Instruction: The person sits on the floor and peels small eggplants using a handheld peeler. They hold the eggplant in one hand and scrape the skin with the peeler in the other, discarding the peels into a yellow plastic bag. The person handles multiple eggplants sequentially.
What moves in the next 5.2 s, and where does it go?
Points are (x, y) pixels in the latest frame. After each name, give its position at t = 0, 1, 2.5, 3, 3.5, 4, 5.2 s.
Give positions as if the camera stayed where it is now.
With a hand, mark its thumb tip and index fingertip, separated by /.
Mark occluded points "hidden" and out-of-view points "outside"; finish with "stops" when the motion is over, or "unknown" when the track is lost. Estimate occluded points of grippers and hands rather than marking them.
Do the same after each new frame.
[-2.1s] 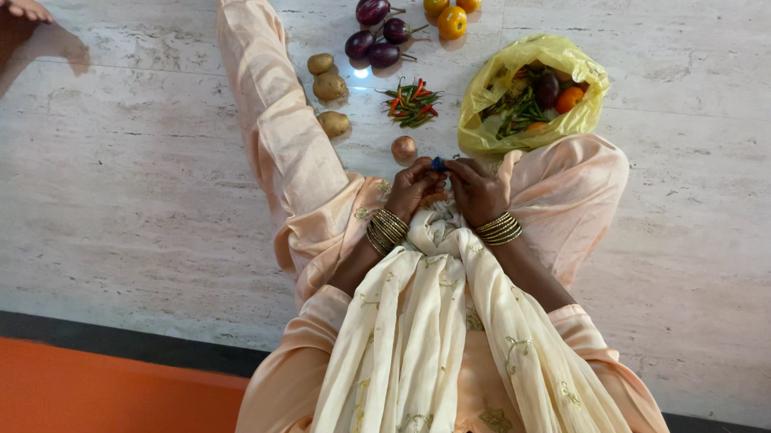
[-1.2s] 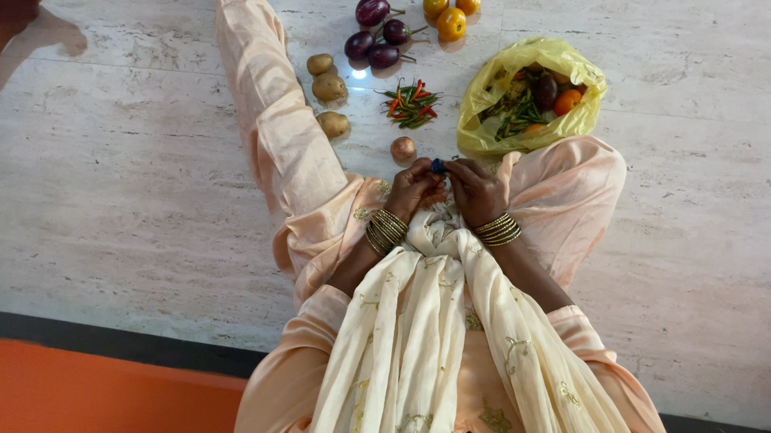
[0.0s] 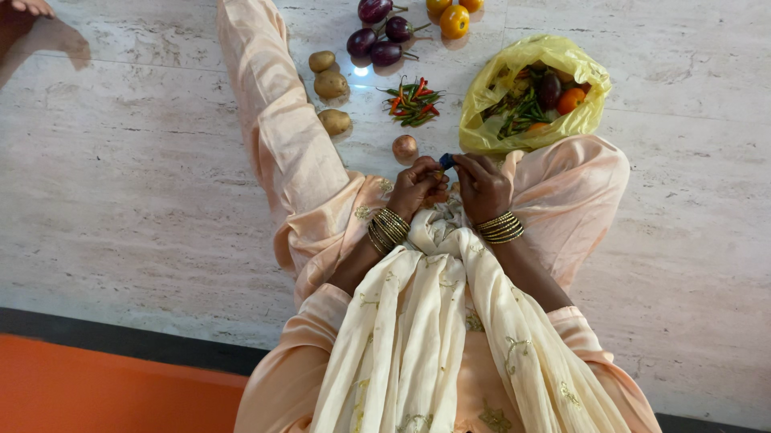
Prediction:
blue handheld peeler: (448, 161) (443, 165) stops
right hand: (459, 166)/(457, 155) (456, 172)/(451, 159) (449, 178)/(443, 166) (453, 175)/(446, 163) (447, 178)/(442, 166) (450, 176)/(444, 164) (452, 175)/(447, 162)

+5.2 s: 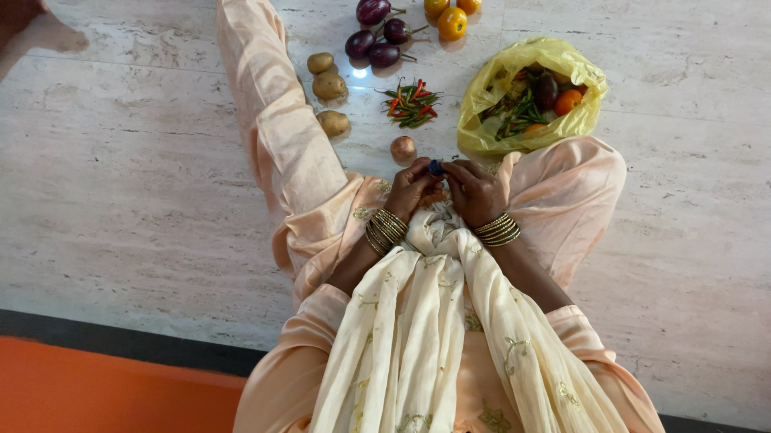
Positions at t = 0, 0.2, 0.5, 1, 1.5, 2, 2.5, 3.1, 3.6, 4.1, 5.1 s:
blue handheld peeler: (437, 167) (444, 164) (434, 171) (434, 170) (441, 161) (454, 159) (457, 163) (541, 107) (556, 95) (541, 111) (508, 132)
small green chili: hidden hidden (437, 161) (439, 169) (442, 178) (428, 141) hidden hidden hidden hidden hidden
small purple eggplant with long stem: (545, 91) (545, 91) (545, 91) (545, 91) (545, 91) (545, 91) (545, 91) (545, 91) hidden hidden (452, 157)
left hand: (433, 175)/(439, 168) (440, 179)/(444, 172) (431, 175)/(436, 162) (433, 178)/(437, 166) (440, 181)/(443, 174) (427, 146)/(425, 139) (410, 104)/(405, 85) (513, 147)/(522, 126) (507, 127)/(506, 118) (536, 100)/(525, 96) (441, 153)/(453, 152)
right hand: (450, 175)/(444, 163) (454, 169)/(453, 157) (446, 177)/(442, 166) (449, 176)/(443, 164) (452, 171)/(449, 159) (460, 167)/(461, 155) (461, 170)/(463, 157) (542, 116)/(550, 107) (556, 105)/(563, 93) (549, 116)/(549, 102) (511, 142)/(515, 128)

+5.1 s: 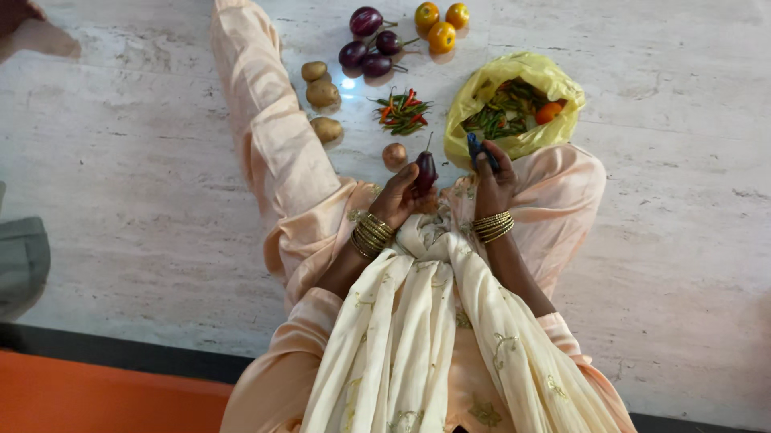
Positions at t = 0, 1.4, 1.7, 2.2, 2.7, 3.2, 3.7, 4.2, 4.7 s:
blue handheld peeler: (476, 147) (415, 182) (421, 182) (407, 190) (410, 183) (407, 185) (406, 187) (411, 178) (400, 191)
small purple eggplant with long stem: (424, 171) (412, 175) (419, 176) (404, 176) (408, 171) (407, 174) (405, 178) (407, 189) (400, 182)
left hand: (414, 167)/(426, 166) (402, 172)/(411, 169) (406, 175)/(416, 173) (393, 172)/(400, 169) (393, 166)/(410, 167) (395, 167)/(408, 167) (393, 165)/(410, 173) (402, 179)/(412, 183) (389, 167)/(407, 180)
right hand: (480, 156)/(483, 144) (431, 192)/(424, 177) (434, 187)/(429, 171) (422, 195)/(415, 183) (427, 189)/(420, 177) (423, 191)/(416, 180) (422, 195)/(415, 183) (426, 189)/(421, 178) (415, 200)/(407, 190)

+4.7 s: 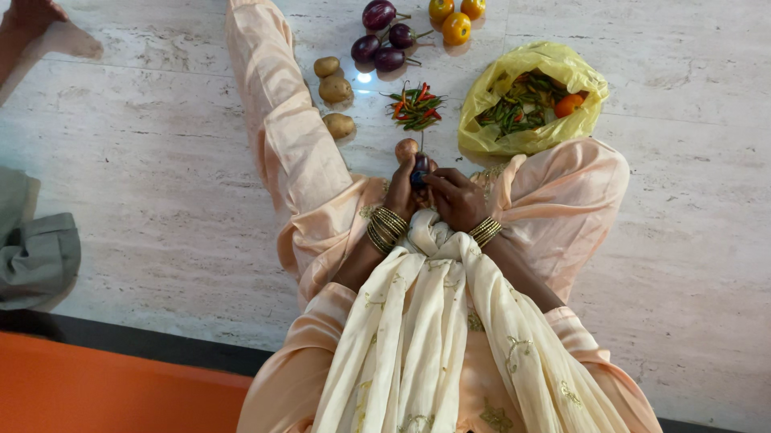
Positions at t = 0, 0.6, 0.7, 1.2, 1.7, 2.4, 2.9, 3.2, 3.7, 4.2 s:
blue handheld peeler: (419, 178) (419, 180) (419, 179) (421, 174) (422, 175) (427, 176) (418, 178) (447, 159) (449, 159) (434, 158)
small purple eggplant with long stem: (419, 168) (418, 166) (419, 168) (417, 164) (418, 165) (427, 170) (421, 168) (436, 176) (435, 178) (428, 166)
left hand: (409, 153)/(428, 167) (404, 152)/(424, 164) (411, 152)/(426, 163) (405, 152)/(425, 162) (403, 151)/(425, 160) (417, 156)/(434, 166) (408, 154)/(428, 167) (428, 160)/(438, 170) (423, 160)/(443, 176) (419, 150)/(432, 156)
right hand: (435, 188)/(426, 177) (436, 188)/(427, 177) (436, 187)/(429, 175) (437, 184)/(431, 173) (436, 185)/(429, 174) (440, 180)/(436, 168) (434, 187)/(428, 175) (455, 166)/(455, 154) (458, 166)/(458, 155) (447, 168)/(444, 156)

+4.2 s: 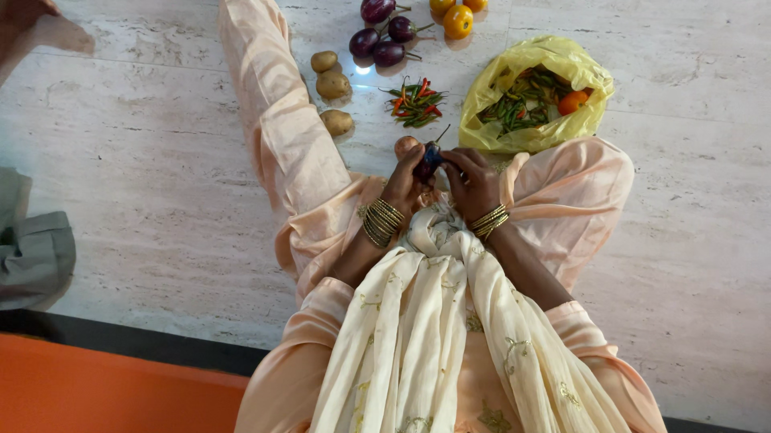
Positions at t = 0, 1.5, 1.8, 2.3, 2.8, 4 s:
blue handheld peeler: (434, 155) (436, 158) (448, 151) (423, 170) (441, 158) (427, 166)
small purple eggplant with long stem: (428, 164) (433, 167) (440, 173) (426, 160) (436, 170) (426, 159)
left hand: (419, 147)/(432, 153) (425, 148)/(444, 156) (436, 155)/(450, 157) (415, 145)/(433, 148) (428, 155)/(442, 158) (415, 148)/(432, 155)
right hand: (447, 165)/(444, 153) (450, 169)/(444, 157) (460, 158)/(457, 148) (441, 179)/(431, 169) (453, 163)/(449, 153) (444, 173)/(438, 163)

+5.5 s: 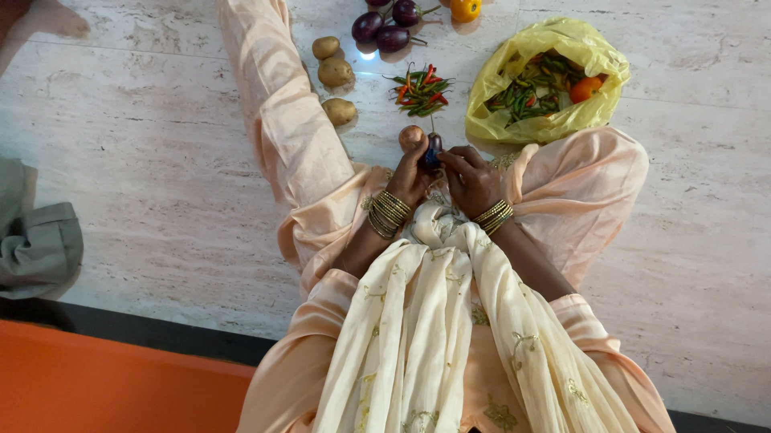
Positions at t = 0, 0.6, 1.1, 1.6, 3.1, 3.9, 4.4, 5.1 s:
blue handheld peeler: (431, 158) (431, 156) (443, 148) (444, 149) (450, 146) (442, 144) (448, 145) (449, 148)
left hand: (422, 138)/(434, 144) (416, 138)/(434, 144) (429, 141)/(444, 149) (432, 140)/(443, 148) (440, 151)/(441, 142) (427, 142)/(437, 134) (437, 148)/(446, 138) (438, 149)/(447, 142)
right hand: (448, 165)/(441, 155) (449, 165)/(441, 154) (459, 155)/(453, 145) (459, 155)/(454, 146) (463, 152)/(459, 141) stops

